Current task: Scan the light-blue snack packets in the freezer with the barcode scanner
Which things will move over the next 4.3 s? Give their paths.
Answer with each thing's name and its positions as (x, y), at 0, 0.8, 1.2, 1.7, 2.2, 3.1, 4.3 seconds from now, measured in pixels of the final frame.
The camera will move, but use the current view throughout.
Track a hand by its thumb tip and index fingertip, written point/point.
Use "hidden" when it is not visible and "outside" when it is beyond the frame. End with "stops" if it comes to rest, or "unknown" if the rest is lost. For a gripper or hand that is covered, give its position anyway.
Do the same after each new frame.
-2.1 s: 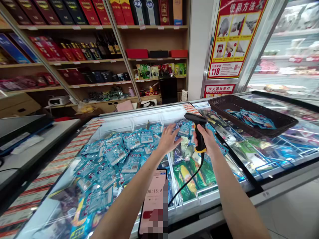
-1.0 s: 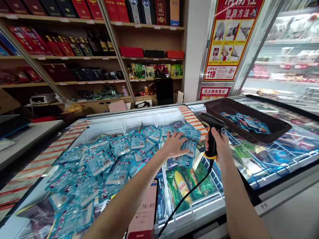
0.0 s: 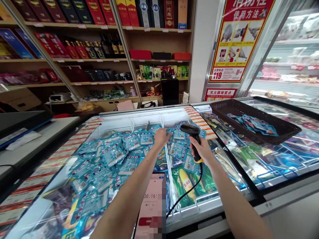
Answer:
black and yellow barcode scanner: (194, 140) (164, 149) (159, 154) (159, 154) (168, 149) (178, 144) (166, 151)
light-blue snack packet: (167, 135) (142, 144) (140, 144) (140, 144) (141, 143) (157, 139) (141, 137)
left hand: (171, 134)/(167, 130) (138, 143)/(132, 139) (138, 143)/(133, 140) (138, 143)/(133, 140) (137, 143)/(129, 135) (169, 141)/(164, 137) (142, 138)/(139, 140)
right hand: (190, 137)/(193, 144) (158, 150)/(164, 155) (156, 160)/(162, 162) (156, 160)/(162, 162) (164, 149)/(169, 155) (173, 141)/(177, 148) (162, 154)/(167, 157)

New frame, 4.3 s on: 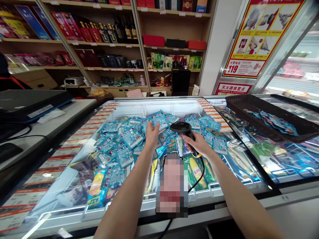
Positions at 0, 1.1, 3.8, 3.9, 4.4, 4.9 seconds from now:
light-blue snack packet: (159, 121) (159, 121) (159, 120) (160, 120) (154, 123) (150, 127)
left hand: (160, 122)/(157, 124) (159, 123)/(155, 122) (159, 123)/(157, 122) (160, 123)/(157, 121) (153, 125)/(147, 116) (154, 130)/(153, 122)

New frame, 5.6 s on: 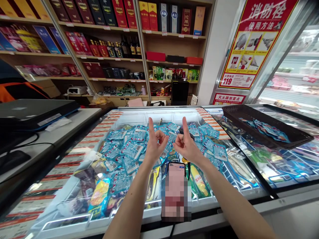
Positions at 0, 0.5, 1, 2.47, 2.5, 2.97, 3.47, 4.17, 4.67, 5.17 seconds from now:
bunch of light-blue snack packets: (205, 136) (205, 136) (205, 136) (209, 137) (210, 137) (219, 131) (236, 127) (259, 122) stops
light-blue snack packet: hidden hidden hidden hidden hidden (206, 130) (206, 130) (206, 130) (234, 128) (235, 135)
light-blue snack packet: (220, 153) (220, 153) (220, 153) (220, 153) (220, 153) (220, 153) (220, 153) (220, 153) (220, 153) (245, 148)
left hand: (169, 138)/(149, 119) (166, 141)/(153, 123) (168, 142)/(156, 124) (208, 126)/(203, 124) (209, 126)/(205, 124) (219, 122)/(216, 121) unknown
right hand: (173, 145)/(183, 120) (180, 143)/(190, 123) (180, 144)/(190, 123) (212, 152)/(208, 130) (211, 152)/(208, 129) (215, 139)/(218, 122) unknown

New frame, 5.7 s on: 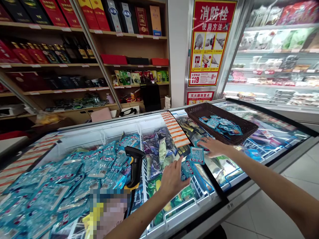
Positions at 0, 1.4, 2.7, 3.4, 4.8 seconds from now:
light-blue snack packet: (201, 144) (210, 141) hidden hidden hidden
light-blue snack packet: (187, 169) (205, 147) hidden hidden hidden
left hand: (189, 178)/(183, 158) (210, 154)/(205, 136) (126, 175)/(123, 168) (87, 180)/(97, 187) (54, 180)/(71, 204)
right hand: (209, 154)/(198, 143) (205, 138)/(203, 134) (146, 159)/(148, 165) (143, 156)/(146, 168) (130, 154)/(125, 179)

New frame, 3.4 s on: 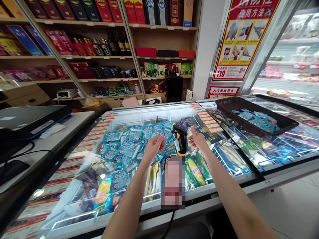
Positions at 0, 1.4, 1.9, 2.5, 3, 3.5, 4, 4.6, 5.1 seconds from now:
black and yellow barcode scanner: (181, 139) (181, 139) (181, 139) (181, 136) (150, 137) (148, 138) (148, 136) (155, 142) (156, 143)
light-blue snack packet: hidden hidden hidden hidden (169, 128) (168, 126) (181, 125) (179, 128) (180, 128)
left hand: (163, 135)/(164, 143) (147, 131)/(154, 148) (159, 129)/(166, 144) (188, 141)/(181, 136) (155, 138)/(154, 138) (153, 137)/(152, 138) (156, 138)/(152, 140) (162, 145)/(160, 147) (161, 145)/(160, 147)
right hand: (191, 129)/(190, 139) (187, 124)/(185, 140) (189, 123)/(187, 139) (195, 126)/(185, 137) (176, 130)/(175, 126) (170, 128)/(173, 125) (181, 127)/(183, 131) (183, 129)/(183, 134) (183, 129)/(183, 133)

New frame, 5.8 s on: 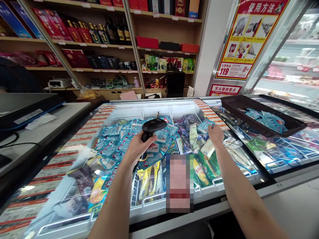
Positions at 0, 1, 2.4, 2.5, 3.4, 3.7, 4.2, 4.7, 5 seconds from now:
black and yellow barcode scanner: (149, 133) (143, 134) (160, 137) (160, 137) (160, 138) (156, 134) (149, 133) (151, 134) (156, 137)
light-blue snack packet: hidden (167, 129) (188, 124) (188, 124) (190, 124) (198, 127) (202, 128) stops
light-blue snack packet: hidden hidden hidden hidden hidden hidden (167, 132) (171, 134) (186, 125)
left hand: (159, 136)/(155, 136) (152, 134)/(149, 137) (166, 142)/(162, 144) (166, 143)/(162, 144) (167, 143)/(163, 144) (163, 139)/(159, 140) (157, 136)/(155, 137) (158, 136)/(156, 139) (163, 141)/(160, 142)
right hand: (211, 126)/(211, 128) (174, 133)/(171, 124) (191, 125)/(195, 127) (191, 125)/(195, 127) (192, 126)/(196, 127) (202, 126)/(203, 126) (192, 128)/(192, 125) (176, 130)/(180, 130) (191, 124)/(194, 125)

